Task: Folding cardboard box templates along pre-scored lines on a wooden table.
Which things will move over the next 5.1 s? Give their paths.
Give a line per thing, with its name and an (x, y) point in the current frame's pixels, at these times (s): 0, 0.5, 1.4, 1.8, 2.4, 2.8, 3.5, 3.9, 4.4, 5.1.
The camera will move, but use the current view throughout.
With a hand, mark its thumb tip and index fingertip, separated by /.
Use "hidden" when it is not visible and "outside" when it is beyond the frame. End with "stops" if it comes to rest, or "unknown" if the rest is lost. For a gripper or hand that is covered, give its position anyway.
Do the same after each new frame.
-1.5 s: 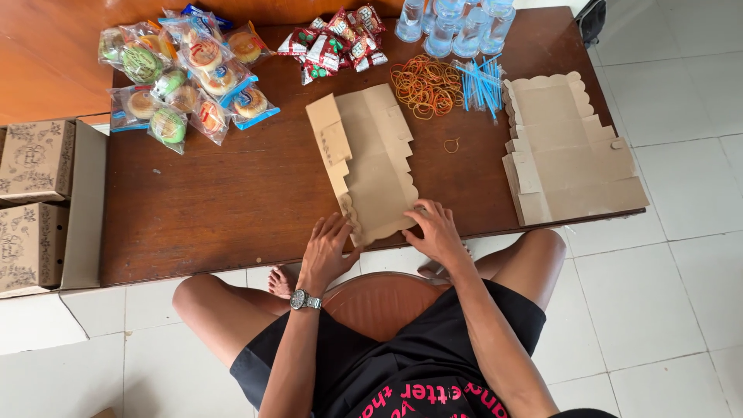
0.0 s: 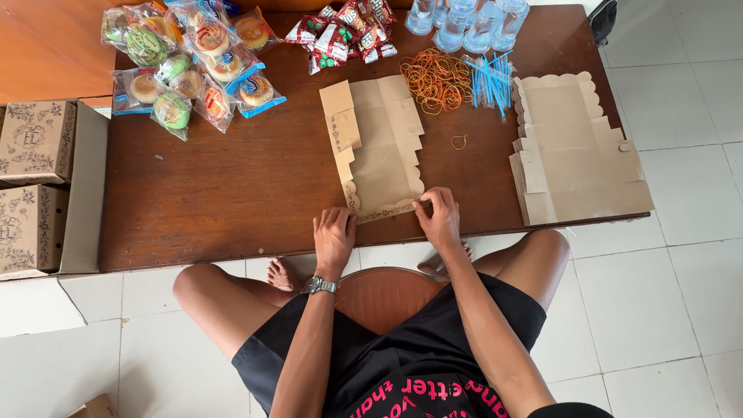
brown cardboard box template: (375, 150) (376, 149) (376, 148) (375, 147) (376, 148) (375, 148) (371, 150) (359, 161) (349, 162) (370, 175)
left hand: (354, 218)/(354, 218) (355, 217)/(355, 216) (370, 218)/(354, 217) (366, 219)/(353, 216) (369, 217)/(353, 216) (354, 223)/(352, 217) (338, 225)/(339, 213) (357, 237)/(356, 228) (332, 242)/(325, 237) (324, 238)/(322, 229)
right hand: (414, 203)/(422, 199) (413, 205)/(419, 205) (391, 216)/(418, 206) (413, 209)/(421, 204) (421, 206)/(422, 204) (421, 206)/(421, 203) (410, 217)/(414, 213) (372, 242)/(372, 237) (381, 223)/(383, 200) (375, 234)/(390, 213)

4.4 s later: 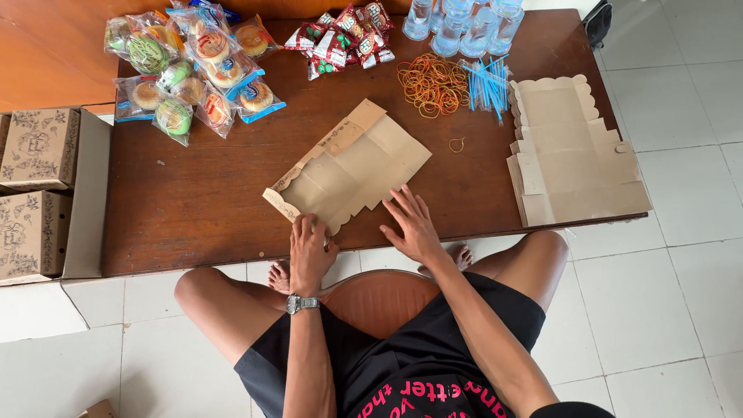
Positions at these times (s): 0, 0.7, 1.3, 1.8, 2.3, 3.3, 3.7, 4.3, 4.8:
brown cardboard box template: (348, 166) (369, 178) (389, 186) (398, 189) stops
left hand: (332, 245)/(325, 240) (324, 241)/(322, 232) (334, 241)/(324, 222) (332, 235)/(330, 223) (331, 215)/(322, 220) (331, 223)/(325, 218) (328, 225)/(324, 218) (323, 227)/(323, 219) (329, 222)/(324, 220)
right hand: (380, 226)/(382, 203) (375, 236)/(389, 215) (393, 231)/(411, 215) (390, 222)/(406, 207) (386, 228)/(397, 210) stops

